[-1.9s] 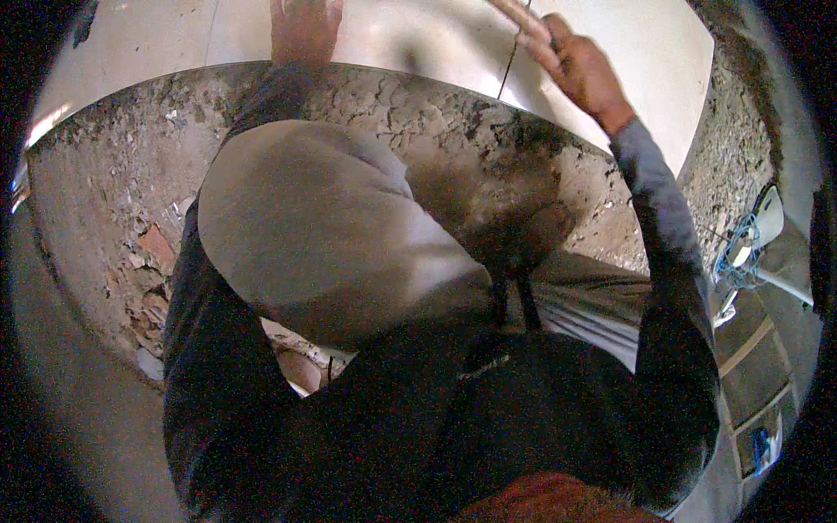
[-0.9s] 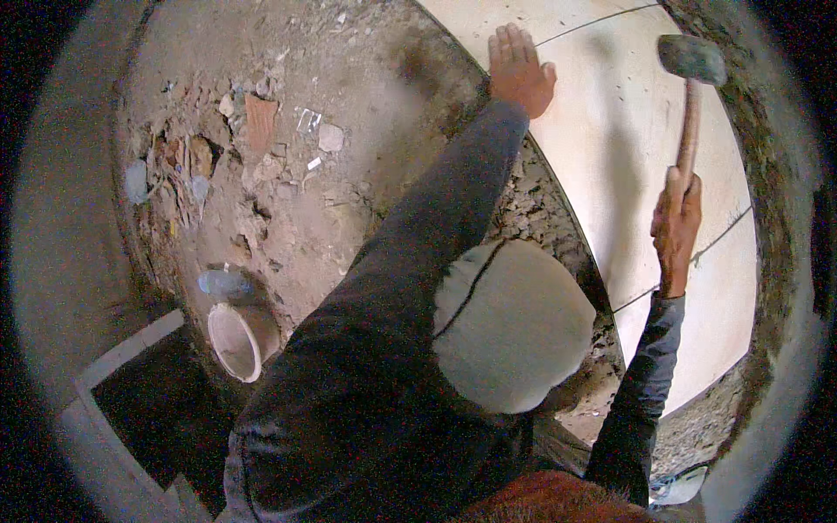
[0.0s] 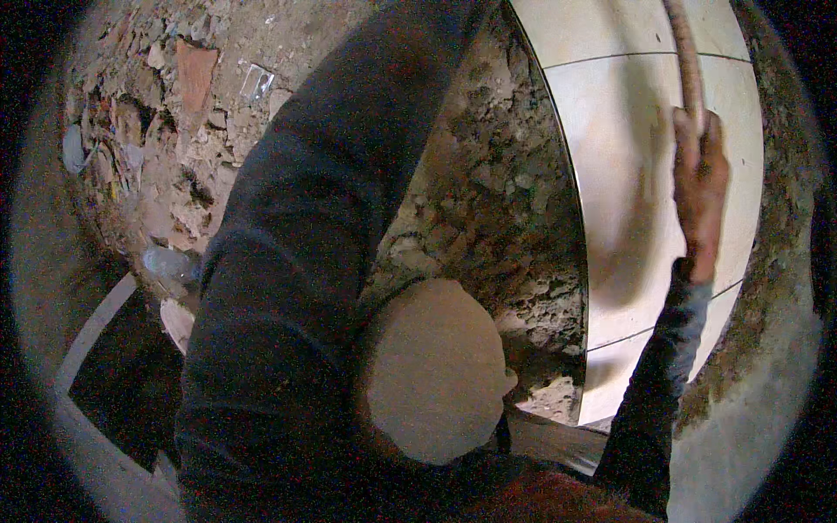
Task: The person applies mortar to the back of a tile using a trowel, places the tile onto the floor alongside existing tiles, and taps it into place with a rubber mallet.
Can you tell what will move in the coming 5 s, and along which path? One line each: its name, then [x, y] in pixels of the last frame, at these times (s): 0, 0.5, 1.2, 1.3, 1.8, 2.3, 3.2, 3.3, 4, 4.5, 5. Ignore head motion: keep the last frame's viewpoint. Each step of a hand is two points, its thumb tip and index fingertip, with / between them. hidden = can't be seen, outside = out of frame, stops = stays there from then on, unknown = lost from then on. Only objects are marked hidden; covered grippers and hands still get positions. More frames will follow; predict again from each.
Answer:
rubber mallet with wooden handle: [683, 39] [730, 83] [703, 317] [705, 312] [788, 229] hidden hidden hidden hidden hidden outside
left hand: outside outside outside outside outside [540, 27]/outside outside outside outside outside outside
right hand: [679, 118]/[687, 123] [687, 134]/[688, 134] [665, 368]/[660, 376] [664, 364]/[659, 371] [711, 300]/[705, 283] [738, 98]/[725, 90] unknown

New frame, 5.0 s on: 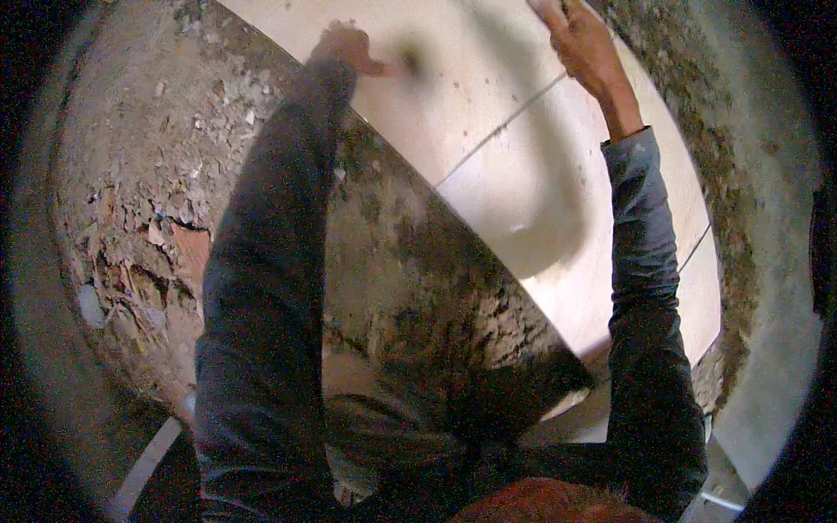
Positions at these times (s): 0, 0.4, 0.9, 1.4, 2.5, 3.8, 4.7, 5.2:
rubber mallet with wooden handle: [540, 5] [576, 79] [671, 197] [663, 161] [713, 227] [728, 264] [695, 254] [646, 295]
left hand: [390, 69]/[342, 43] [392, 64]/[355, 48] [454, 108]/[457, 79] [476, 122]/[448, 64] [493, 138]/[459, 87] [549, 155]/[539, 125] [524, 180]/[502, 145] [490, 158]/[468, 130]
right hand: [533, 2]/[551, 6] [566, 56]/[582, 65] [649, 249]/[640, 248] [637, 212]/[637, 211] [685, 276]/[670, 276] [683, 299]/[677, 300] [656, 311]/[650, 306] [617, 324]/[629, 305]

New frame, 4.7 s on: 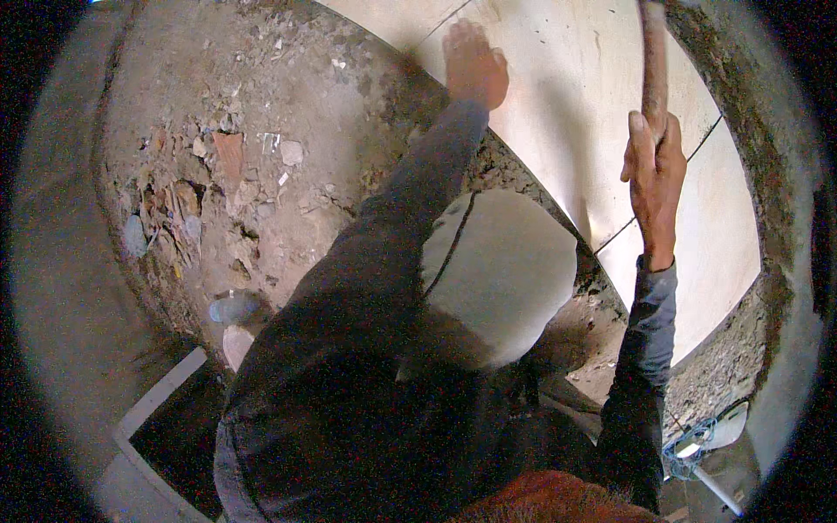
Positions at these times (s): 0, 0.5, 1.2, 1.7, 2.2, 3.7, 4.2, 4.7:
rubber mallet with wooden handle: [654, 46] [632, 121] [712, 304] [667, 287] [660, 285] [767, 253] [724, 335] [694, 338]
left hand: [502, 53]/[475, 24] [473, 42]/[449, 21] [576, 98]/[602, 78] [618, 209]/[674, 180] [606, 211]/[664, 183] [654, 177]/[676, 116] [648, 256]/[690, 229] [645, 265]/[689, 233]
right hand: [636, 115]/[637, 127] [603, 150]/[620, 142] [702, 324]/[703, 320] [648, 325]/[652, 325] [636, 320]/[643, 321] [735, 274]/[731, 279] [679, 357]/[678, 353] [656, 357]/[654, 362]

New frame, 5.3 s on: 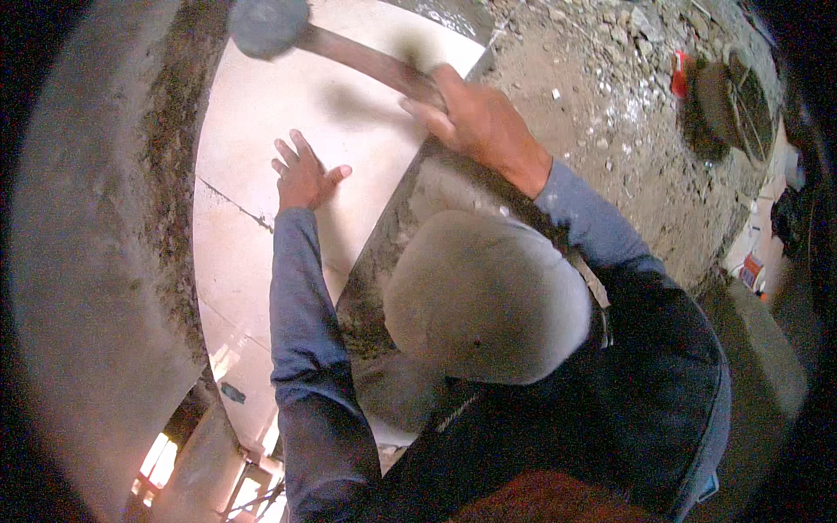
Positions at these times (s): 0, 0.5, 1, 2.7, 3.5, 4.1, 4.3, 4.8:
rubber mallet with wooden handle: [337, 48] [492, 32] [437, 93] [405, 305] [307, 280] [263, 279] [202, 300] [236, 291]
right hand: [412, 112]/[435, 86] [479, 78]/[472, 50] [424, 94]/[424, 73] [431, 263]/[406, 261] [329, 275]/[324, 253] [294, 266]/[290, 242] [251, 282]/[248, 256] [258, 277]/[258, 253]

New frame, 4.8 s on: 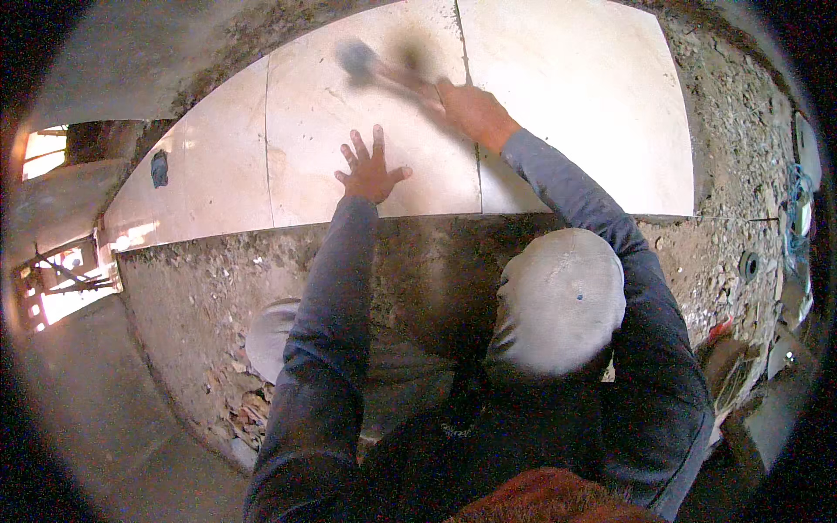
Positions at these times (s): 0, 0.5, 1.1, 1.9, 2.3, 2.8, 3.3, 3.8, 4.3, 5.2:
rubber mallet with wooden handle: [390, 75] [547, 36] [550, 13] [656, 198] [665, 325] stops
metal mortar trowel: hidden hidden hidden hidden [743, 351] [730, 356] [718, 360] [731, 402] [704, 62] [713, 188]
right hand: [417, 95]/[437, 83] [567, 105]/[575, 111] [556, 68]/[569, 73] [651, 264]/[638, 259] [716, 369]/[720, 363] [765, 339]/[766, 332] [715, 397]/[713, 395] [726, 424]/[736, 421] [724, 98]/[729, 92] [737, 241]/[735, 218]

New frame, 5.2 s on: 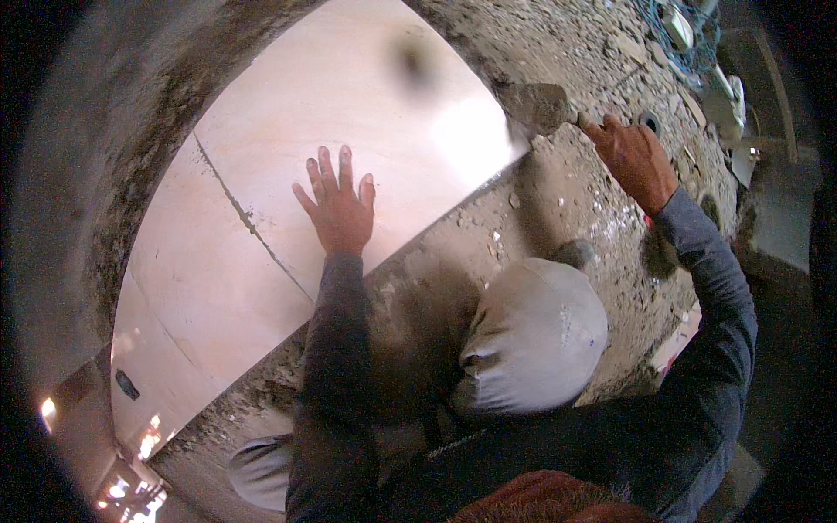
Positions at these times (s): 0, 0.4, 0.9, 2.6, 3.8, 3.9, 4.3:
metal mortar trowel: [540, 107] [542, 125] [520, 96] hidden outside [446, 4] [561, 111]
right hand: [608, 140]/[589, 118] [580, 159]/[589, 145] [551, 129]/[559, 120] outside outside/[449, 11] [475, 12]/[473, 16] [583, 125]/[585, 144]

